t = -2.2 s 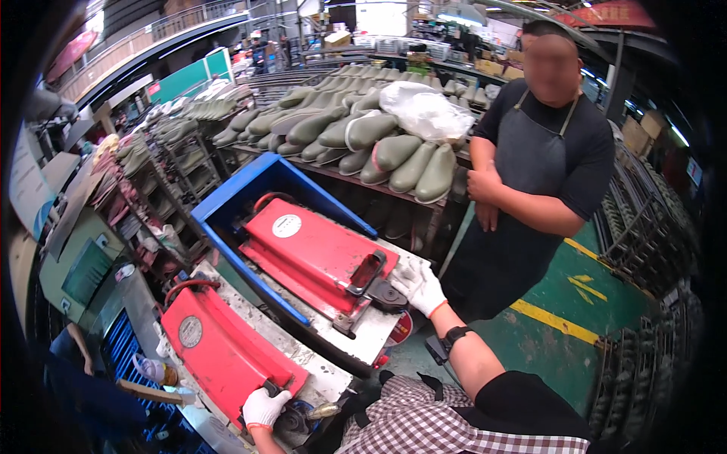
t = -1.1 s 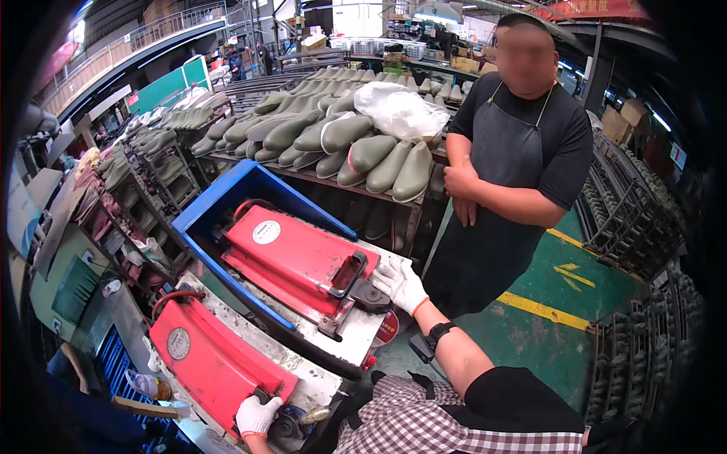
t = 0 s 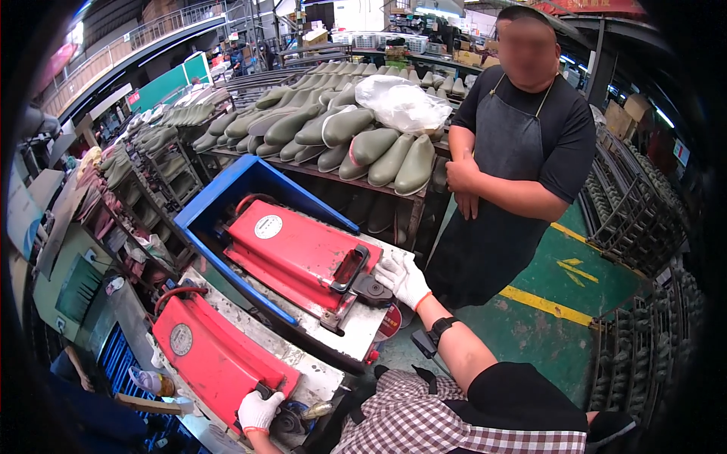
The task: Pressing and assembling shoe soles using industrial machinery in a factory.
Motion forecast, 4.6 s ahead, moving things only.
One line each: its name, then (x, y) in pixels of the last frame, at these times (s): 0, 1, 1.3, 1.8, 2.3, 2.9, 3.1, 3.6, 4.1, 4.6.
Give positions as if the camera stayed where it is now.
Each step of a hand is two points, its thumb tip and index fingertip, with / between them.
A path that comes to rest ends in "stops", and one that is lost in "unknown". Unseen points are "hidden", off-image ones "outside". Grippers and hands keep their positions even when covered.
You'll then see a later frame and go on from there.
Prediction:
red press lid with grey round label: (220, 359) (220, 359) (220, 359) (220, 359) (215, 355) (191, 345) (190, 346) (199, 368) stops
brass-colored locking lever: (316, 410) (316, 410) (317, 409) (316, 438) (305, 447) stops
right hand: (406, 253)/(390, 252) (327, 386)/(327, 378) (323, 417)/(320, 397) (322, 449)/(328, 447) (306, 442)/(315, 436) (240, 391)/(229, 364) (241, 399)/(228, 369) (238, 394)/(238, 390) outside/(273, 450) (292, 419)/(279, 415)

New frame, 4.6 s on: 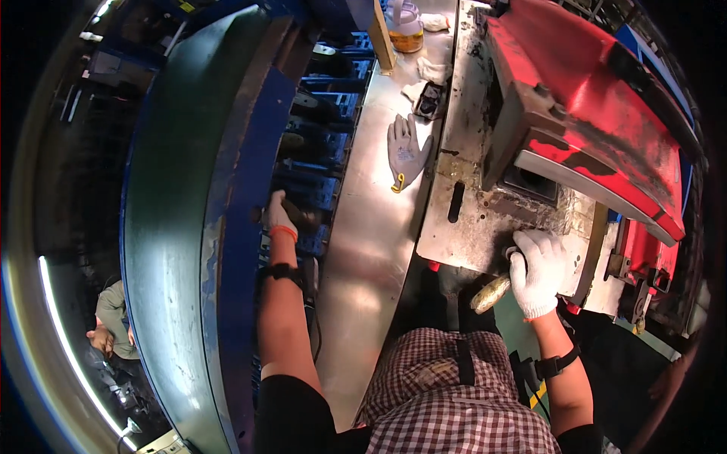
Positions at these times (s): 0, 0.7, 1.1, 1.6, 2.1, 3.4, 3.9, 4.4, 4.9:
red press lid with grey round label: (591, 108) (591, 108) (591, 108) (591, 108) (591, 108) (551, 120) (540, 117) stops
red press lid with white round label: (647, 252) (647, 252) (647, 252) (647, 252) (647, 252) (647, 252) (647, 252) (647, 252) (681, 223)
brass-colored locking lever: (491, 294) (491, 294) (491, 294) (491, 294) (491, 294) (499, 304) (568, 302) (571, 312) (571, 312)
brass-colored locking lever: (639, 321) (639, 321) (639, 321) (639, 321) (639, 321) (639, 321) (639, 321) (632, 314) (617, 323)
black shoe on a last: (298, 213) (296, 200) (296, 192) hidden hidden hidden hidden hidden hidden
black shoe on a last: hidden hidden (257, 296) (446, 244) hidden hidden hidden hidden hidden
left hand: (280, 189)/(282, 196) (257, 253)/(261, 264) (250, 297)/(250, 292) (419, 285)/(432, 238) (536, 266)/(545, 179) (568, 229)/(551, 207) (550, 231)/(533, 210) (597, 249)/(603, 236) (631, 291)/(652, 278)
right hand: (516, 253)/(519, 236) (516, 254)/(519, 239) (508, 252)/(512, 237) (463, 296)/(479, 223) (531, 135)/(530, 119) (489, 278)/(458, 271) (539, 278)/(526, 286) (636, 301)/(637, 299) (624, 313)/(616, 313)

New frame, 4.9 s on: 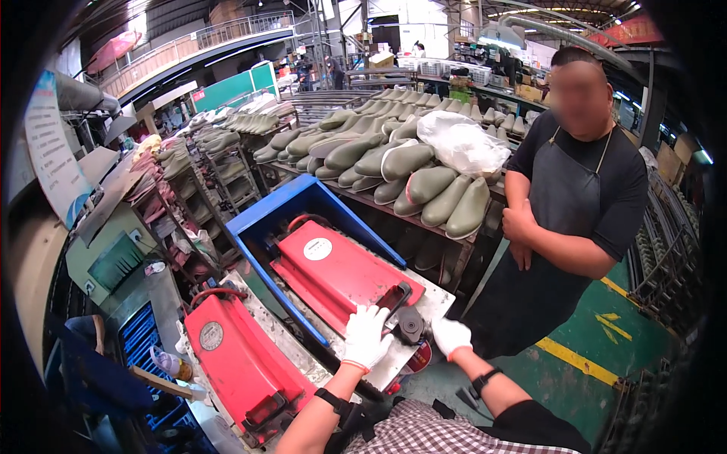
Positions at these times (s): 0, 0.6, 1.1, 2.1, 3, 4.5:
red press lid with white round label: (341, 276) (341, 252) (339, 223) (337, 199) stops
brass-colored locking lever: (438, 334) hidden hidden (424, 350) stops
black shoe on a last: hidden hidden (360, 306) outside outside hidden
left hand: (391, 337)/(386, 311) (375, 285)/(373, 259) (334, 263)/(313, 228) outside outside (329, 441)/(318, 413)
right hand: (433, 325)/(436, 328) (379, 313)/(380, 297) (362, 297)/(362, 269) (320, 435)/(299, 421) (346, 422)/(326, 411) (354, 438)/(331, 389)

